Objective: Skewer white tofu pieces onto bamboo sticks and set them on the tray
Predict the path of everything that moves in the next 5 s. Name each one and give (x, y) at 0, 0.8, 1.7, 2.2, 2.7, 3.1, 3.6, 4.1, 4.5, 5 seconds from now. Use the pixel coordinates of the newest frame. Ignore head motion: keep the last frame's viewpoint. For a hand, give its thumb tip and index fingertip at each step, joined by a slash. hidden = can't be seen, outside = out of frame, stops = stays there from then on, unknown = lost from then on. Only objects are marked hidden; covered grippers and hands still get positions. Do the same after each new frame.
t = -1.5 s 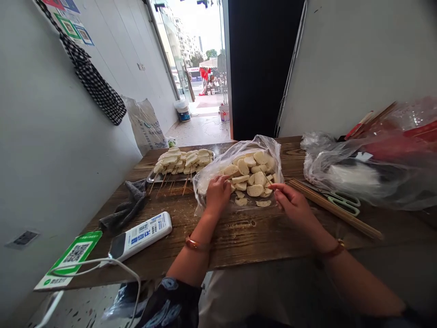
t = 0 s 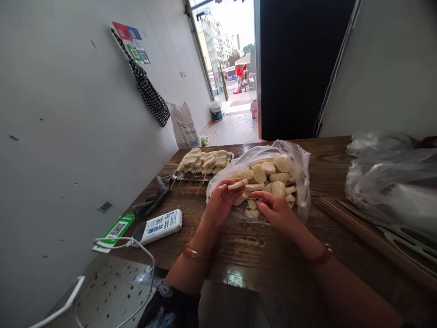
white tofu slice: (237, 185) (230, 187) (231, 188) (231, 188) (236, 190) (235, 190) (231, 192) (232, 197) (237, 197) (238, 192)
bamboo skewer: (249, 194) (244, 200) (243, 201) (244, 201) (245, 200) (244, 199) (250, 204) (252, 204) (250, 205) (247, 198)
left hand: (230, 185)/(235, 185) (230, 187)/(230, 180) (231, 187)/(230, 182) (232, 188)/(231, 181) (239, 192)/(238, 182) (224, 184)/(232, 180) (231, 192)/(238, 184) (231, 193)/(242, 188) (236, 195)/(246, 191) (237, 189)/(243, 183)
right hand: (258, 204)/(249, 198) (253, 208)/(245, 203) (251, 210)/(243, 204) (253, 210)/(245, 203) (252, 209)/(245, 202) (250, 207)/(244, 200) (255, 209)/(251, 206) (253, 209)/(252, 206) (248, 207)/(250, 211) (246, 204)/(240, 202)

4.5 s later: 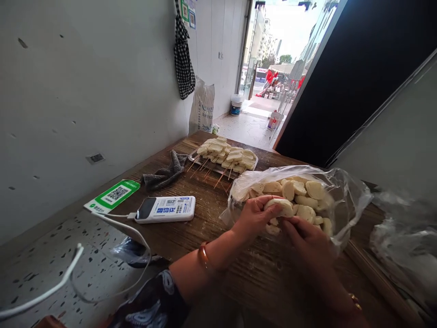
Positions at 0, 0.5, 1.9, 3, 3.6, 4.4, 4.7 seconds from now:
white tofu slice: (280, 208) (277, 201) (320, 189) (285, 208) (281, 210) stops
white tofu slice: hidden hidden (285, 192) (261, 184) (266, 186) (268, 186) (270, 187)
bamboo skewer: (283, 219) (284, 212) (322, 201) (293, 218) (289, 220) stops
left hand: (286, 207)/(289, 205) (282, 199)/(282, 193) (289, 191)/(287, 188) (270, 186)/(266, 182) (268, 186)/(268, 183) (272, 187)/(271, 185) (274, 190)/(271, 182)
right hand: (283, 221)/(279, 225) (283, 217)/(273, 212) (328, 207)/(313, 197) (296, 223)/(287, 218) (291, 225)/(283, 220) stops

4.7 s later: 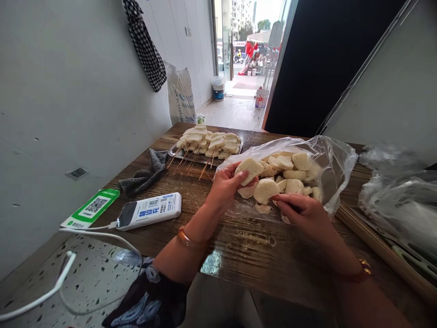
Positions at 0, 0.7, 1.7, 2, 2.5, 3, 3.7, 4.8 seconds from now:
white tofu slice: (266, 190) (264, 190) (265, 191) (268, 193) (270, 194) (272, 196) (265, 194) (305, 169)
white tofu slice: (249, 169) (254, 174) (245, 178) (247, 180) (250, 183) (252, 186) (250, 182) (300, 155)
bamboo skewer: (274, 199) (269, 198) (269, 201) (271, 203) (271, 204) (273, 206) (269, 204) (307, 181)
left hand: (252, 172)/(251, 165) (257, 178)/(256, 168) (250, 176)/(256, 163) (254, 180)/(261, 165) (251, 178)/(263, 168) (257, 183)/(268, 173) (251, 176)/(262, 171) (251, 189)/(253, 180)
right hand: (277, 203)/(269, 200) (272, 201)/(267, 199) (272, 206)/(269, 204) (272, 207)/(271, 204) (270, 207)/(270, 207) (271, 207)/(271, 208) (267, 205)/(268, 210) (307, 182)/(301, 187)

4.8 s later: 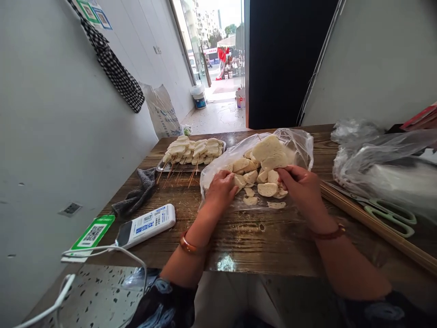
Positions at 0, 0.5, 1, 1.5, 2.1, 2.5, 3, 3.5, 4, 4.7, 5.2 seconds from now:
white tofu slice: (274, 159) (271, 160) (270, 160) (270, 162) (251, 185) (249, 186) (247, 187) (247, 187) (249, 187) (240, 186) (243, 187)
white tofu slice: (268, 148) (265, 148) (265, 148) (262, 150) (239, 176) (238, 177) (238, 177) (238, 178) (242, 179) (230, 178) (234, 179)
white tofu slice: (238, 180) (237, 180) (240, 167) (234, 163) (225, 165) (221, 167) (225, 166) (229, 167) (229, 170) (215, 170) (219, 171)
bamboo skewer: (279, 169) (276, 170) (276, 169) (274, 171) (256, 192) (255, 191) (252, 192) (251, 193) (254, 193) (247, 193) (249, 192)
left hand: (236, 186)/(237, 178) (236, 185)/(238, 176) (247, 182)/(248, 176) (232, 170)/(227, 161) (223, 170)/(218, 160) (216, 168)/(213, 159) (221, 169)/(221, 161) (225, 171)/(227, 163) (229, 174)/(233, 167) (219, 168)/(223, 162) (222, 169)/(228, 165)
right hand: (277, 170)/(276, 175) (274, 170)/(274, 178) (274, 169)/(271, 178) (272, 170)/(270, 180) (256, 190)/(256, 197) (255, 190)/(257, 198) (253, 192)/(254, 199) (251, 193)/(258, 204) (252, 193)/(259, 204) (250, 196)/(248, 196) (251, 194)/(249, 195)

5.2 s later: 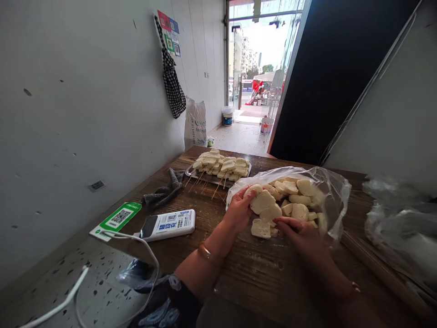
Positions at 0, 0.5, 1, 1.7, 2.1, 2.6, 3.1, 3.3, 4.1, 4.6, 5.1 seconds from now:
white tofu slice: (271, 212) (274, 213) (222, 164) (221, 171) hidden hidden hidden hidden hidden hidden hidden
white tofu slice: (263, 201) (263, 201) (217, 160) (221, 165) hidden hidden hidden hidden hidden hidden hidden
white tofu slice: (255, 191) (249, 194) (212, 156) (220, 160) hidden hidden hidden hidden hidden hidden hidden
bamboo skewer: (275, 220) (280, 221) (227, 169) (220, 182) hidden hidden hidden hidden hidden hidden hidden
large bundle of bamboo skewers: (387, 275) (387, 275) (387, 275) (387, 275) (387, 275) (389, 278) (427, 259) (403, 249) (289, 216) (296, 230) (347, 248)
small bunch of bamboo skewers: hidden hidden hidden hidden hidden hidden hidden hidden hidden (262, 212) (277, 210)
left hand: (258, 190)/(261, 187) (240, 183)/(253, 185) (266, 200)/(267, 203) unknown
right hand: (277, 222)/(272, 222) (281, 224)/(278, 225) (224, 168)/(230, 173) (229, 186)/(229, 187) (367, 229)/(359, 227) (366, 258)/(363, 250) (406, 253)/(419, 253) (374, 239)/(387, 235) (283, 221)/(289, 217) (291, 237)/(295, 230) unknown

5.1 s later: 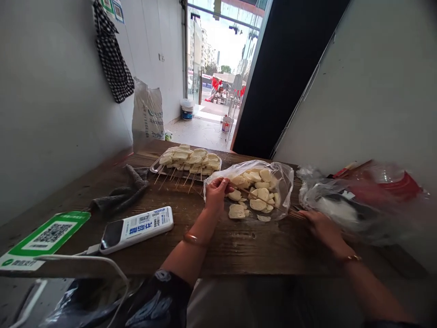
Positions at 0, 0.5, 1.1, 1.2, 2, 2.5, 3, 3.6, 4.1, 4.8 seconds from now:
large bundle of bamboo skewers: (294, 212) (323, 218) stops
small bunch of bamboo skewers: (251, 194) (258, 205) (250, 201) (250, 202) (265, 216) (262, 212) (263, 213) (261, 208) (260, 212) (249, 200)
bamboo skewer: hidden hidden hidden hidden (274, 179) (264, 189) (269, 189) (255, 192) (286, 176) (246, 199)
white tofu slice: hidden hidden hidden hidden hidden hidden hidden (252, 199) (241, 188) (236, 185)
left hand: (230, 178)/(228, 182) (244, 186)/(241, 189) (246, 188)/(243, 192) (244, 186)/(242, 190) (245, 186)/(240, 186) (246, 188)/(241, 188) (245, 187)/(241, 188) (257, 203)/(257, 194) (245, 189)/(236, 186) (238, 182)/(234, 181)

